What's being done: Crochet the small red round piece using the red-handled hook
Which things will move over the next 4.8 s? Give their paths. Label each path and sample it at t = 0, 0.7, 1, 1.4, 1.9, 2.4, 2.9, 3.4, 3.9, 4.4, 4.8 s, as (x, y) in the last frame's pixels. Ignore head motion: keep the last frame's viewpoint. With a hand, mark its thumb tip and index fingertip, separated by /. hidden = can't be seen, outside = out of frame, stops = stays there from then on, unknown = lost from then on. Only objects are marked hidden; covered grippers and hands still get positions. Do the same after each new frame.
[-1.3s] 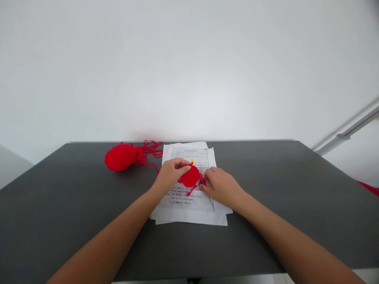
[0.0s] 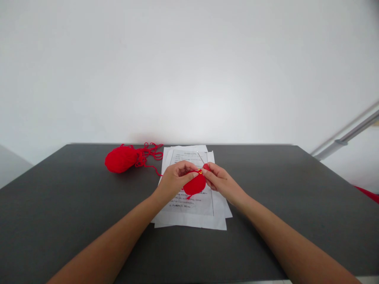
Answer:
small red round crochet piece: (195, 184) (189, 177) (190, 177) (190, 178) (193, 182) (198, 181) (201, 182) (208, 173) (218, 160) (197, 185) (196, 188)
red-handled crochet hook: (207, 167) (231, 167) (231, 174) (230, 174) (220, 174) (219, 178) (223, 176) (229, 168) (238, 160) (219, 183) (214, 186)
left hand: (198, 174)/(197, 171) (192, 166)/(190, 164) (193, 166)/(191, 164) (193, 167)/(192, 164) (196, 170)/(191, 163) (195, 167)/(194, 166) (188, 165)/(186, 171) (186, 165)/(184, 169) (161, 147)/(159, 142) (185, 156)/(187, 164) (183, 154)/(185, 158)
right hand: (201, 169)/(207, 177) (217, 163)/(216, 166) (215, 163)/(214, 176) (214, 163)/(211, 174) (203, 174)/(203, 174) (203, 175)/(205, 175) (205, 173)/(207, 175) (213, 165)/(216, 165) (224, 156)/(226, 156) (205, 179)/(203, 184) (202, 182)/(200, 187)

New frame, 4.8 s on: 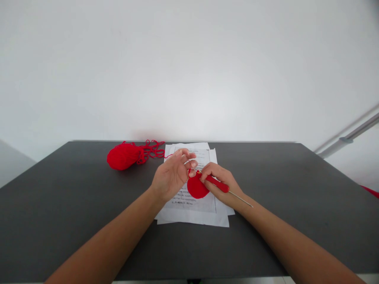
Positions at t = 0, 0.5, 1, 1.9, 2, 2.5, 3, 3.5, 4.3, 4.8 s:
small red round crochet piece: (198, 185) (199, 179) (199, 179) (198, 177) (197, 177) (196, 181) (193, 182) (194, 183) (190, 181) (191, 177)
red-handled crochet hook: (217, 184) (221, 182) (221, 186) (221, 183) (223, 182) (225, 174) (229, 170) (228, 175) (230, 176) (224, 186)
left hand: (185, 151)/(187, 156) (191, 165)/(192, 166) (198, 163)/(206, 169) (203, 175)/(207, 169) (201, 175)/(205, 171) (198, 172)/(198, 169) (195, 173)/(196, 173) (197, 172)/(197, 172) (192, 173)/(198, 170) (191, 170)/(199, 165)
right hand: (205, 180)/(203, 184) (207, 176)/(206, 179) (206, 180)/(206, 181) (207, 177)/(199, 172) (207, 177)/(200, 173) (207, 171)/(204, 171) (211, 170)/(207, 170) (208, 174)/(209, 174) (209, 175)/(208, 177) (207, 180)/(204, 180)

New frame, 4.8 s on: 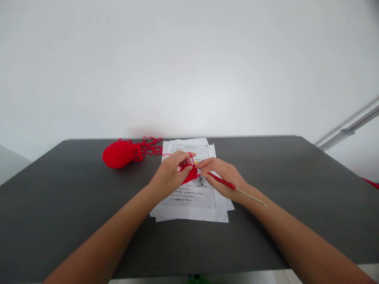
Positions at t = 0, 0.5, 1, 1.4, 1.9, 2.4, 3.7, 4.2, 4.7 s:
red-handled crochet hook: (223, 181) (221, 182) (218, 183) (218, 183) (210, 186) (215, 183) (221, 182) (216, 188) (210, 187)
left hand: (189, 166)/(197, 161) (187, 165)/(194, 165) (189, 166)/(196, 165) (192, 165)/(194, 153) (196, 161)/(193, 154) (191, 163)/(192, 149) (192, 172)/(196, 162) (198, 170)/(200, 156) (200, 165)/(199, 153)
right hand: (205, 176)/(202, 176) (202, 176)/(201, 176) (201, 176)/(198, 176) (203, 175)/(199, 174) (200, 173)/(195, 174) (201, 174)/(196, 171) (203, 179)/(196, 176) (200, 178)/(197, 178) (199, 173)/(196, 172)

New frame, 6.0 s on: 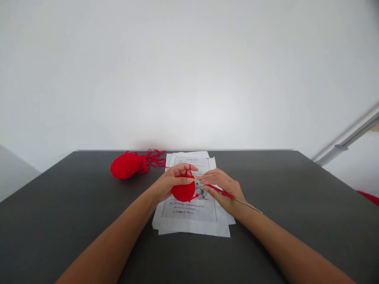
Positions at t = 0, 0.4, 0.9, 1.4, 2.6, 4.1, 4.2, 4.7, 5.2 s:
small red round crochet piece: (184, 189) (178, 188) (176, 190) (175, 189) (191, 191) stops
red-handled crochet hook: (223, 192) (223, 194) (225, 192) (225, 189) (225, 183) (214, 200) (213, 200) (217, 194) (220, 189)
left hand: (194, 181)/(196, 171) (188, 184)/(193, 174) (186, 186)/(192, 178) (185, 187)/(190, 180) (196, 180)/(196, 173) (191, 179)/(194, 176) stops
right hand: (204, 188)/(200, 186) (204, 191)/(199, 189) (205, 192)/(201, 190) (206, 192)/(202, 191) (207, 181)/(205, 181) (201, 191)/(196, 190) (200, 191)/(195, 190) (203, 188)/(200, 189) (204, 184)/(201, 188)

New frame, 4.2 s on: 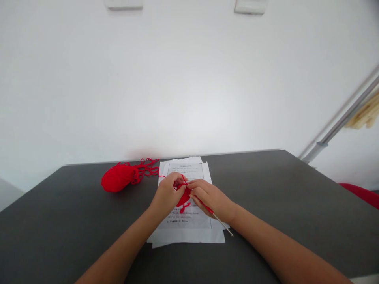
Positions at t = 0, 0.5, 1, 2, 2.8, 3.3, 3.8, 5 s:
red-handled crochet hook: (205, 206) (208, 199) (211, 194) (205, 203) (206, 199) (200, 206) (198, 203) (206, 196)
left hand: (182, 186)/(186, 183) (183, 186)/(185, 184) (183, 186)/(185, 184) (187, 186)/(188, 184) (189, 182)/(188, 175) (188, 180)/(187, 175) (189, 180)/(186, 174) (186, 182)/(185, 168)
right hand: (192, 197)/(187, 197) (195, 194)/(192, 196) (196, 190)/(193, 194) (191, 195)/(190, 198) (195, 195)/(190, 190) (190, 193)/(186, 189) (190, 191)/(187, 190) (196, 192)/(190, 190)

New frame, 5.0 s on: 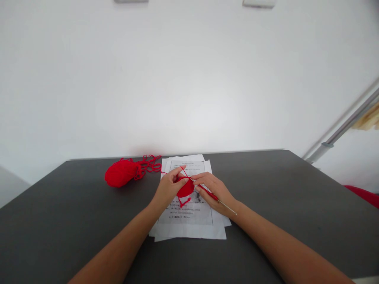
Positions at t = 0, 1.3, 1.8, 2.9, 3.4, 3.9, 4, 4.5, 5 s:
small red round crochet piece: (186, 188) (183, 192) (183, 200) (181, 196) (180, 191) (180, 200) (181, 201) (180, 199) (181, 193)
red-handled crochet hook: (209, 193) (216, 189) (217, 177) (218, 178) (212, 192) (221, 178) (220, 178) (216, 179) (218, 182)
left hand: (189, 179)/(187, 165) (190, 181)/(190, 172) (192, 188)/(196, 177) (189, 186)/(192, 176) (187, 186)/(190, 178) (191, 192)/(194, 183) (191, 194)/(195, 184) (190, 188)/(193, 179) (189, 185)/(189, 177)
right hand: (199, 188)/(193, 187) (200, 188)/(197, 188) (207, 177)/(204, 183) (206, 178)/(205, 181) (197, 191)/(191, 190) (207, 181)/(203, 185) (208, 181)/(205, 185) (206, 175)/(204, 181) (201, 181)/(198, 183)

